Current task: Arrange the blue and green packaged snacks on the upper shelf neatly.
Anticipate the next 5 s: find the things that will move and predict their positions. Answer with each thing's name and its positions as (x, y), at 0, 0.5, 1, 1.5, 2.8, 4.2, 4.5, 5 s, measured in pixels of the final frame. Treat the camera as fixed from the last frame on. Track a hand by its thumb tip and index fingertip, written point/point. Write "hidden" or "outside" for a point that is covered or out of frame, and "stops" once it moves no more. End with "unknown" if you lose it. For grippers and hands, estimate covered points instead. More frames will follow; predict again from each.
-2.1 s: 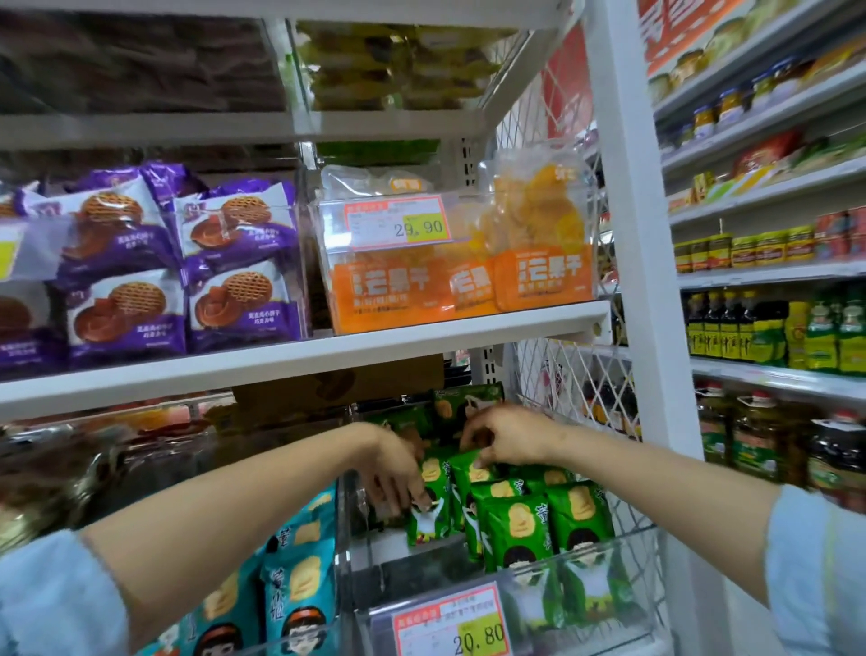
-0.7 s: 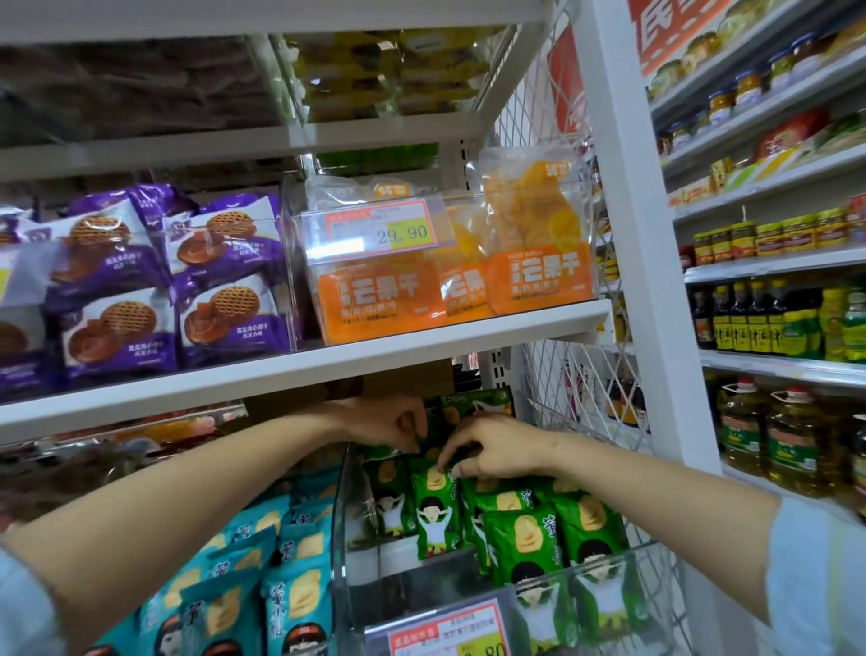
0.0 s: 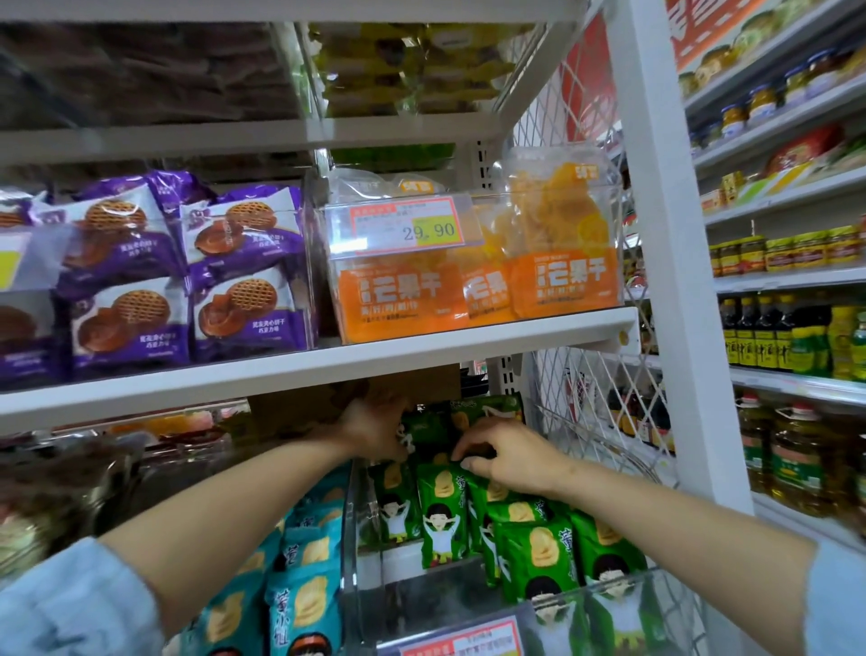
green snack packet with cartoon figure: (422, 427) (426, 419) (406, 464) (395, 518) (396, 527) (400, 532) stops
left hand: (410, 448)/(407, 402) (428, 429)/(428, 390) (424, 456)/(409, 399) (405, 504)/(418, 446) (406, 509)/(409, 455) (412, 516)/(427, 446) (413, 522)/(428, 445) (410, 529)/(424, 434)
right hand: (461, 459)/(449, 454) (450, 437)/(445, 418) (453, 486)/(434, 473) (453, 499)/(432, 489) (438, 468)/(436, 457) (438, 464)/(431, 453) (438, 504)/(437, 453) (448, 505)/(439, 465)

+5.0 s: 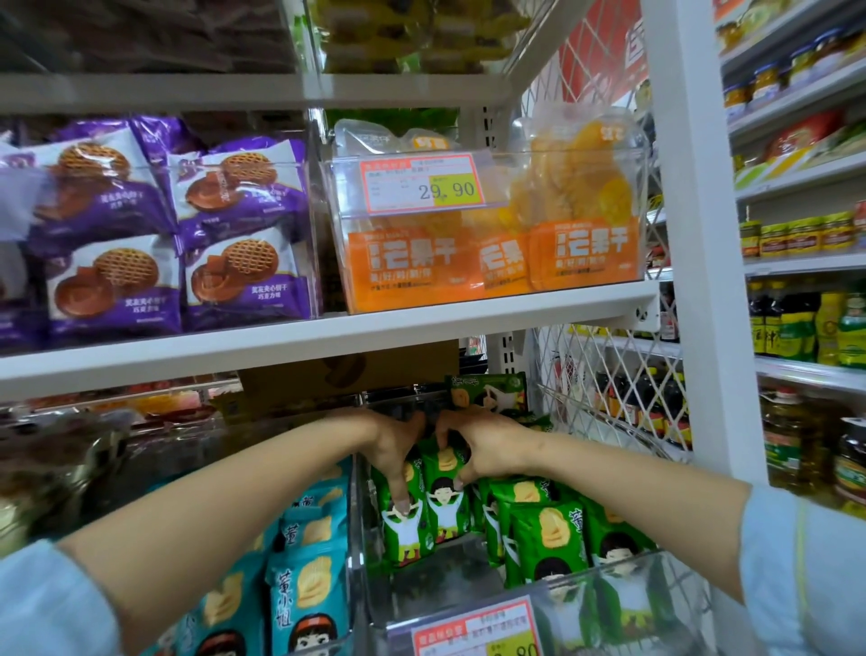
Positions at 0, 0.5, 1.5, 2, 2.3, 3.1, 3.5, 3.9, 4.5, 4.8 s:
green snack packet with cartoon figure: (403, 514) (402, 512) (404, 495) (399, 498) (400, 505) stops
green snack packet with cartoon figure: (487, 392) (487, 392) (487, 392) (487, 392) (487, 392) (487, 392) (487, 392) (491, 394) (497, 383) (442, 399)
left hand: (411, 507)/(424, 412) (412, 502)/(410, 458) (414, 484)/(426, 436) (398, 480)/(411, 428) (398, 486)/(412, 431) (435, 461)/(424, 439) (440, 460)/(423, 450) (476, 411)/(464, 361) (484, 393)/(474, 363) (430, 398)/(430, 357)
right hand: (449, 484)/(440, 443) (448, 484)/(437, 440) (454, 498)/(436, 453) (446, 489)/(426, 429) (440, 475)/(425, 431) (459, 436)/(448, 412) (470, 472)/(455, 454) (496, 470)/(475, 441) (552, 464)/(534, 441) (544, 455)/(532, 444)

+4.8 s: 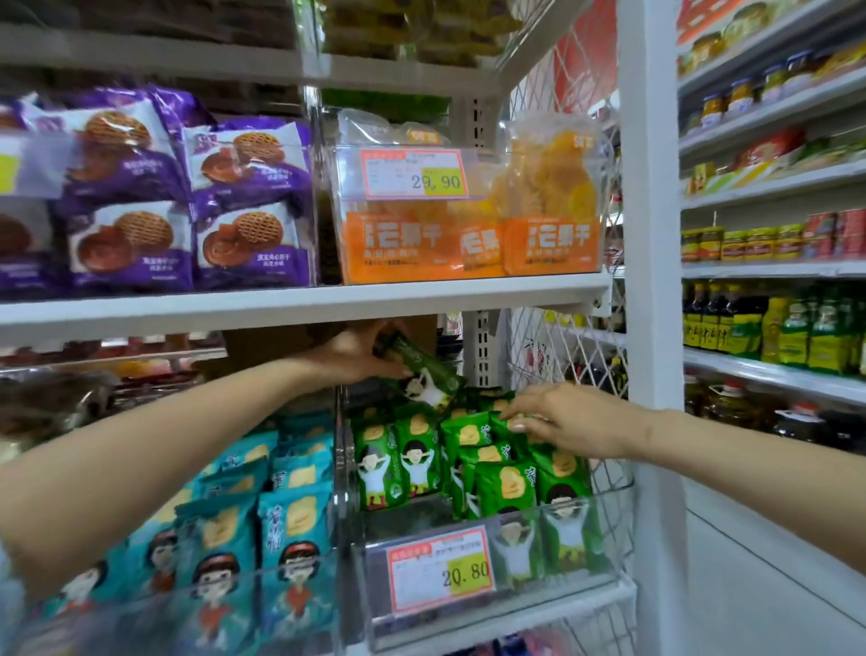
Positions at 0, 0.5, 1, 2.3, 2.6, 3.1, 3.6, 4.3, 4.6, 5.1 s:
green snack packet with cartoon figure: (376, 467) (376, 467) (376, 467) (385, 479) (376, 485) (376, 487) stops
green snack packet with cartoon figure: (419, 371) (422, 472) (425, 476) (424, 473) (424, 473) (424, 473) (426, 478) (427, 481) hidden hidden
green snack packet with cartoon figure: (564, 506) (564, 506) (564, 506) (567, 511) (567, 511) (566, 508) (569, 511) (511, 504) (436, 498) (428, 497)
green snack packet with cartoon figure: (511, 522) (511, 522) (511, 522) (511, 522) (511, 522) (511, 522) (511, 522) (511, 522) (511, 522) (491, 498)
left hand: (408, 370)/(411, 333) (430, 456)/(435, 414) (434, 456)/(438, 409) (400, 462)/(407, 425) (394, 469)/(397, 419) (395, 464)/(400, 419) (448, 448)/(450, 391) (462, 453)/(462, 412) (384, 443)/(411, 416) (438, 481)/(433, 425)
right hand: (507, 422)/(497, 414) (506, 431)/(496, 421) (507, 431)/(492, 413) (550, 485)/(517, 432) (550, 488)/(518, 434) (543, 485)/(520, 433) (547, 506)/(536, 447) (501, 491)/(482, 443) (426, 480)/(415, 433) (464, 474)/(448, 409)

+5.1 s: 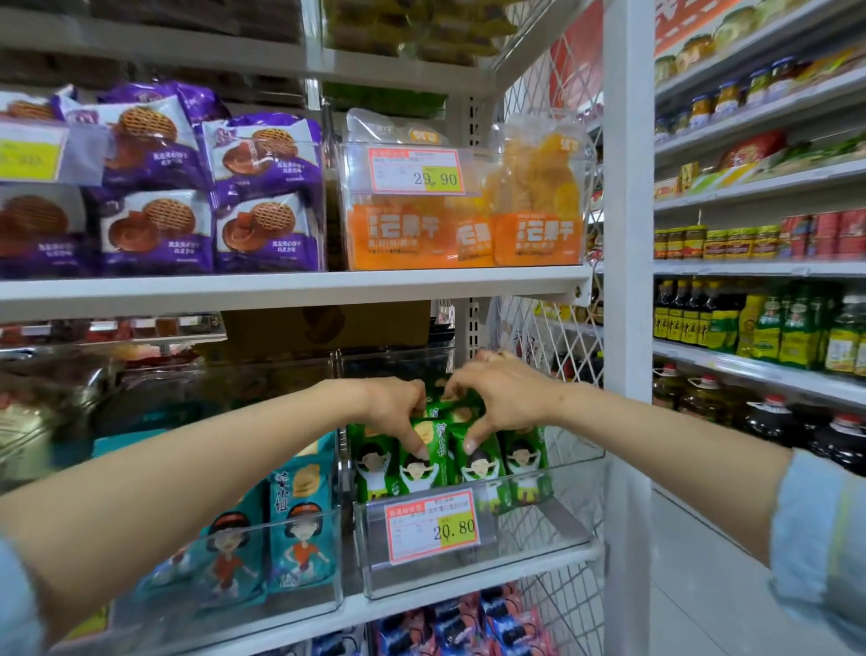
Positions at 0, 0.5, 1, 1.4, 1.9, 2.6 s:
left hand: (430, 453)/(426, 403) (439, 451)/(432, 413) (439, 461)/(442, 408) (438, 455)/(435, 399) (336, 532)/(335, 470) (361, 511)/(325, 508)
right hand: (454, 446)/(441, 388) (470, 476)/(461, 410) (471, 474)/(457, 410) (471, 470)/(458, 406) (433, 539)/(412, 467) (400, 540)/(394, 474)

